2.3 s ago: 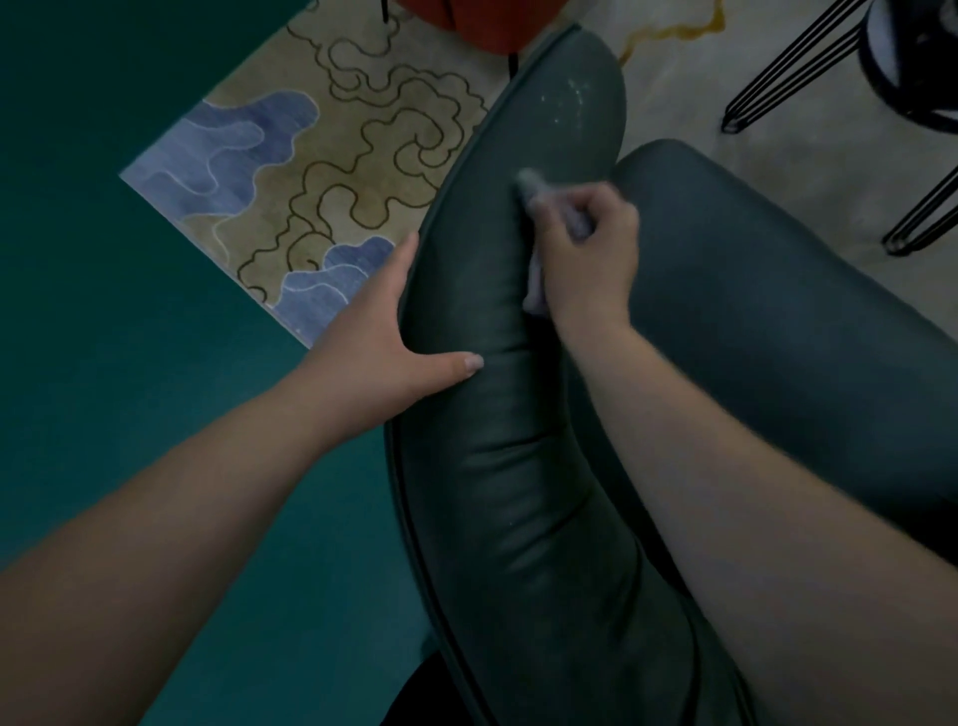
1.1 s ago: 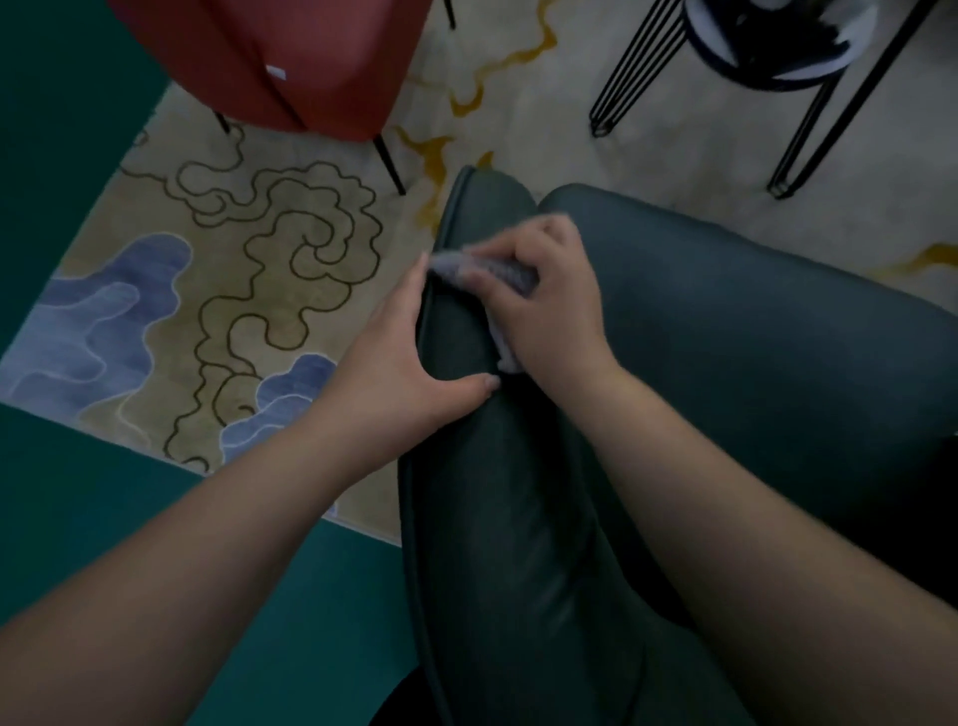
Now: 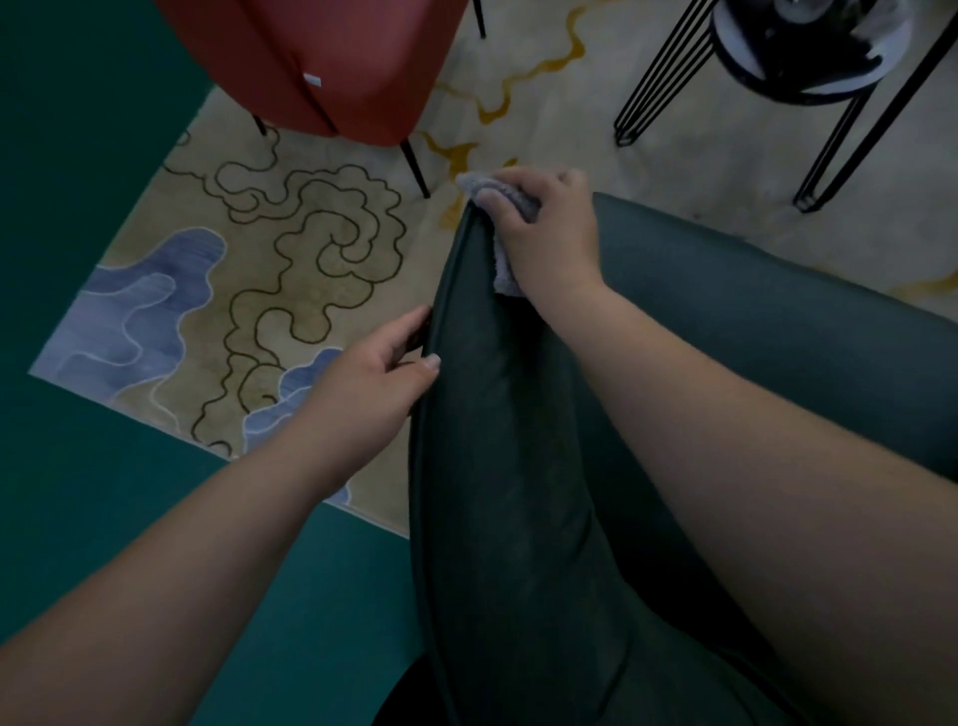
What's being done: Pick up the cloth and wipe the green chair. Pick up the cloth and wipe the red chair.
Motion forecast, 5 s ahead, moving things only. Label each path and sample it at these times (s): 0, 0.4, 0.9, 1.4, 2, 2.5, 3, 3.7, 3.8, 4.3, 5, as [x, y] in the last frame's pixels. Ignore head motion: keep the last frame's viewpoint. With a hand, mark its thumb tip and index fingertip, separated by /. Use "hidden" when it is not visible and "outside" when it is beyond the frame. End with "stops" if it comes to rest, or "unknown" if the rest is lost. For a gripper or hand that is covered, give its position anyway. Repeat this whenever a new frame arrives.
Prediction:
small grey-blue cloth: [501, 217] [465, 366] [486, 592] [577, 561] [313, 251] [303, 1] outside outside outside outside outside
left hand: [429, 356]/[435, 301] [420, 430]/[432, 355] [400, 524]/[416, 421] [377, 493]/[366, 399] [60, 274]/[71, 184] [89, 68]/[104, 8] outside outside outside outside outside
right hand: [487, 184]/[489, 174] [444, 362]/[444, 327] [470, 610]/[455, 560] [555, 533]/[548, 499] [286, 190]/[315, 193] outside outside outside outside outside outside

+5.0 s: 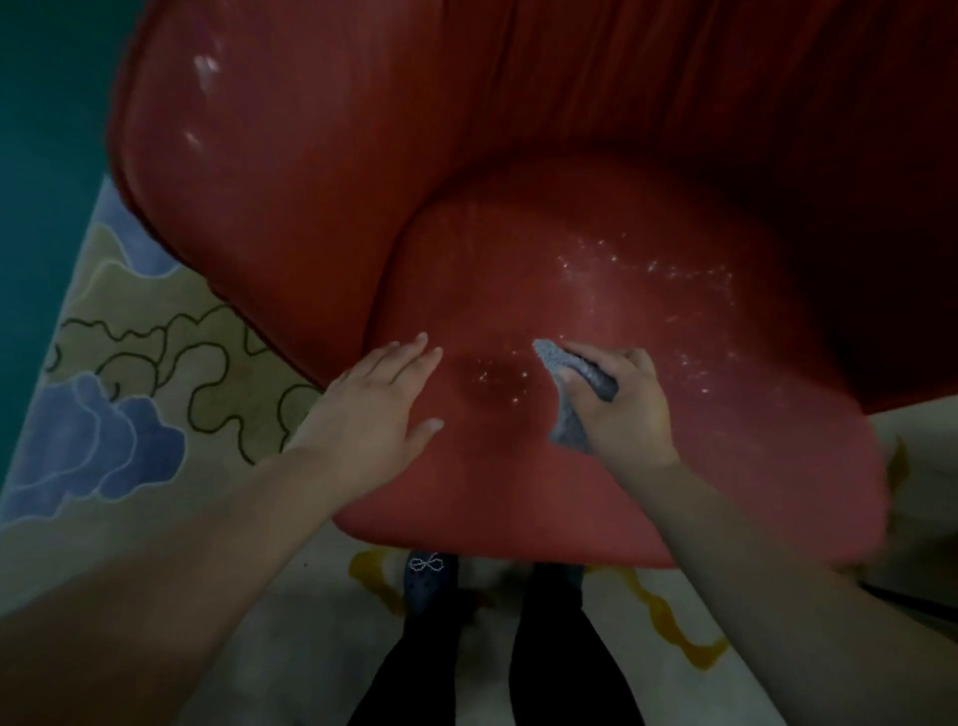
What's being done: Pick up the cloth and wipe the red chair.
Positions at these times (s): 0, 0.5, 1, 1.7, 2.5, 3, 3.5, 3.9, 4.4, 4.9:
small grey-blue cloth: [572, 383] [509, 356] [474, 373] [515, 323] [530, 249] [619, 222] [624, 250] [651, 263] [680, 287] [747, 295]
left hand: [443, 415]/[437, 337] [449, 396]/[431, 340] [445, 402]/[431, 340] [481, 363]/[463, 304] [506, 318]/[486, 263] [521, 307]/[499, 246] [579, 299]/[570, 241] [609, 301]/[603, 241] [616, 307]/[611, 249] [603, 308]/[609, 254]
right hand: [561, 371]/[561, 343] [503, 354]/[511, 327] [468, 386]/[455, 362] [507, 337]/[502, 310] [530, 259]/[521, 235] [621, 219]/[618, 199] [623, 259]/[620, 243] [644, 271]/[641, 247] [677, 294]/[673, 269] [739, 292]/[752, 268]

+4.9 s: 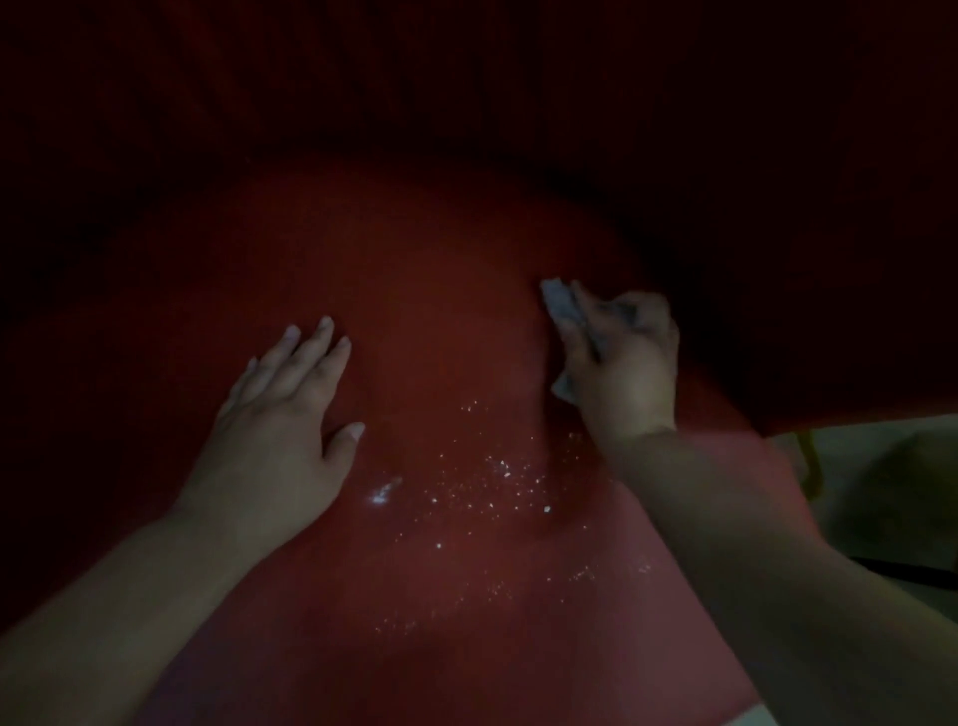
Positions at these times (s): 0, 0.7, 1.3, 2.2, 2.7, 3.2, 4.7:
small grey-blue cloth: [575, 325] [451, 416] [366, 508] [322, 651] [533, 549] [643, 504] [546, 493]
left hand: [361, 420]/[343, 328] [340, 476]/[325, 383] [264, 591]/[235, 486] [249, 679]/[229, 563] [321, 633]/[309, 527] [400, 552]/[398, 463] [382, 561]/[375, 462]
right hand: [563, 324]/[571, 282] [447, 437]/[438, 390] [338, 541]/[341, 479] [316, 685]/[308, 621] [517, 551]/[524, 509] [627, 507]/[643, 468] [532, 508]/[529, 464]

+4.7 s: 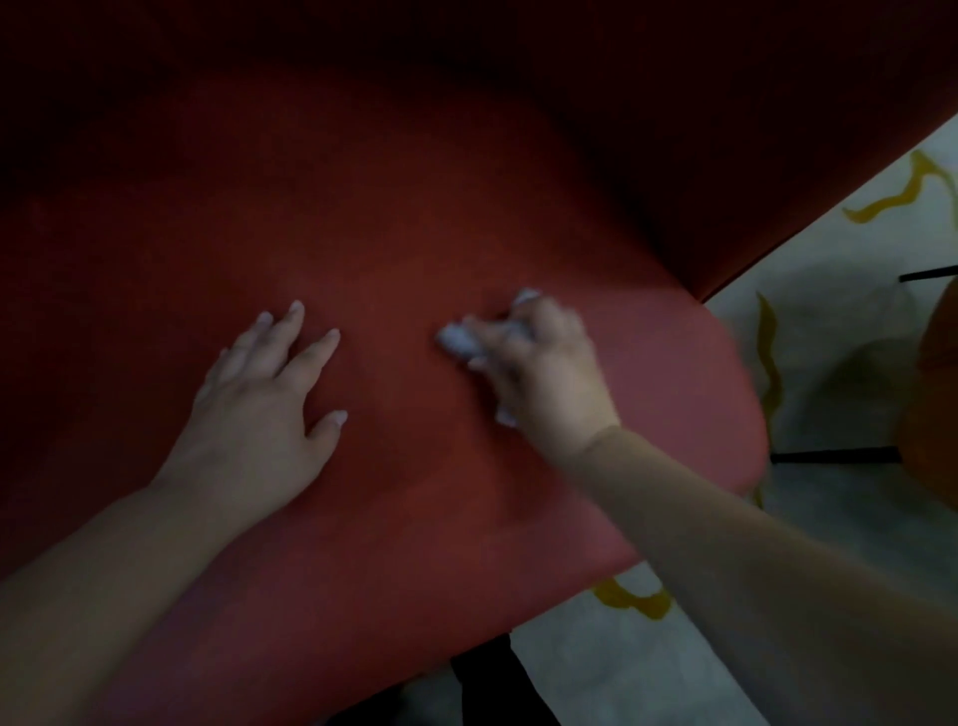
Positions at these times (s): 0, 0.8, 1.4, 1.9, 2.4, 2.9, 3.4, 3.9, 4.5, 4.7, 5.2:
small grey-blue cloth: [489, 341] [473, 318] hidden hidden hidden hidden hidden hidden hidden hidden hidden
left hand: [345, 413]/[331, 326] [154, 424]/[116, 287] unknown
right hand: [477, 354]/[473, 317] [458, 316]/[458, 257] unknown

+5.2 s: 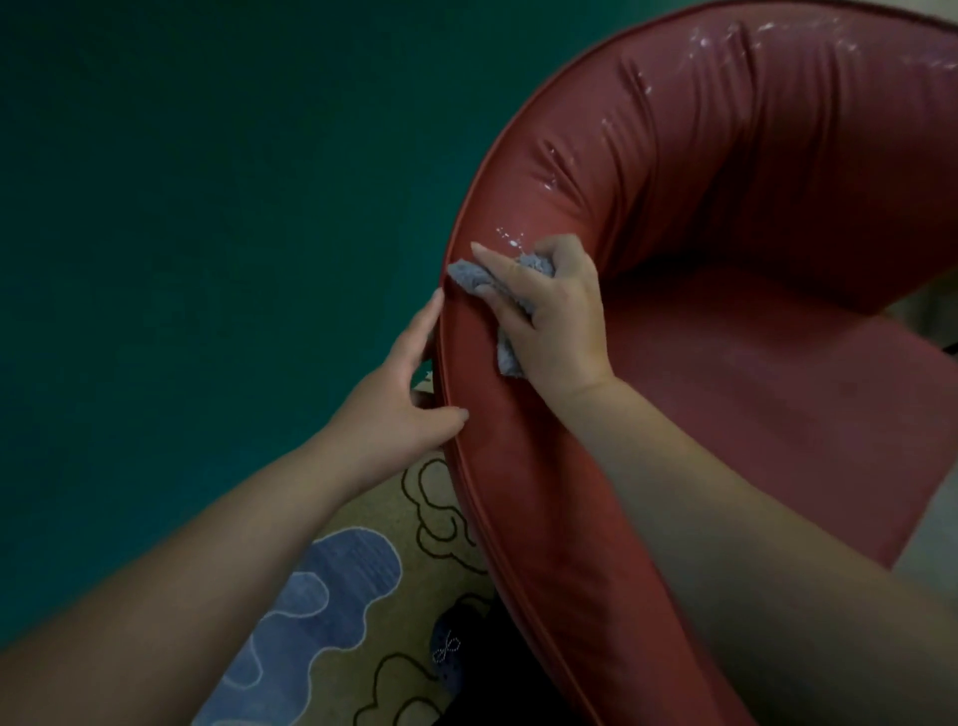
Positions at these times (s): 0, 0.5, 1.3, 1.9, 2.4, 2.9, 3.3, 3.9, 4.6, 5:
small grey-blue cloth: [503, 293] [516, 221] [531, 221] [572, 144] [613, 116] [649, 78] [692, 53] [714, 31] [848, 31] [859, 37]
left hand: [469, 418]/[446, 285] [473, 376]/[443, 250] [491, 254]/[487, 128] [519, 195]/[535, 84] [547, 168]/[575, 51] [598, 112]/[642, 23] [616, 81]/[674, 11] unknown
right hand: [489, 282]/[488, 243] [510, 205]/[513, 168] [524, 217]/[536, 177] [573, 133]/[590, 100] [614, 111]/[634, 83] [647, 70]/[669, 48] [695, 42]/[725, 26] [717, 18]/[745, 3] [864, 2]/outside [878, 10]/outside

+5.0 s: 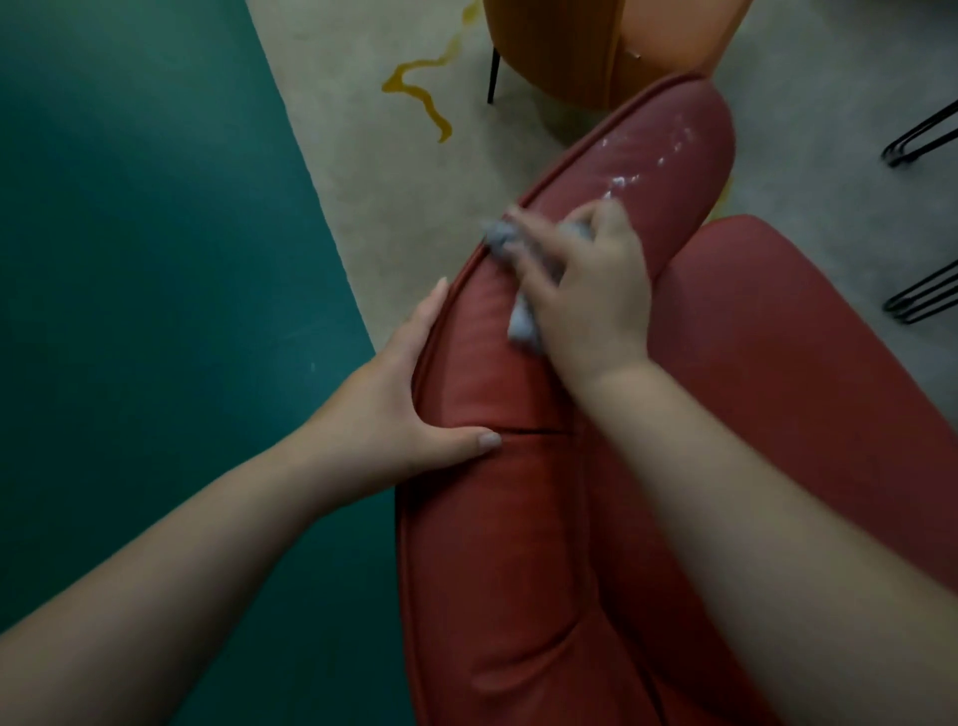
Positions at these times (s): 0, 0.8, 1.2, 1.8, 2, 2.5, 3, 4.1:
small grey-blue cloth: [528, 269] [556, 239] [567, 200] [626, 164] [713, 105] [617, 157] [588, 194] [597, 344]
left hand: [497, 446]/[448, 272] [540, 328]/[521, 182] [555, 295]/[569, 171] [569, 277]/[588, 134] [573, 269]/[584, 122] [514, 318]/[533, 186] [521, 317]/[525, 193] [558, 300]/[557, 159]
right hand: [514, 242]/[519, 199] [546, 221]/[556, 181] [548, 186]/[559, 150] [623, 145]/[644, 116] [736, 65]/[751, 56] [613, 124]/[632, 90] [572, 159]/[584, 130] [595, 327]/[611, 297]

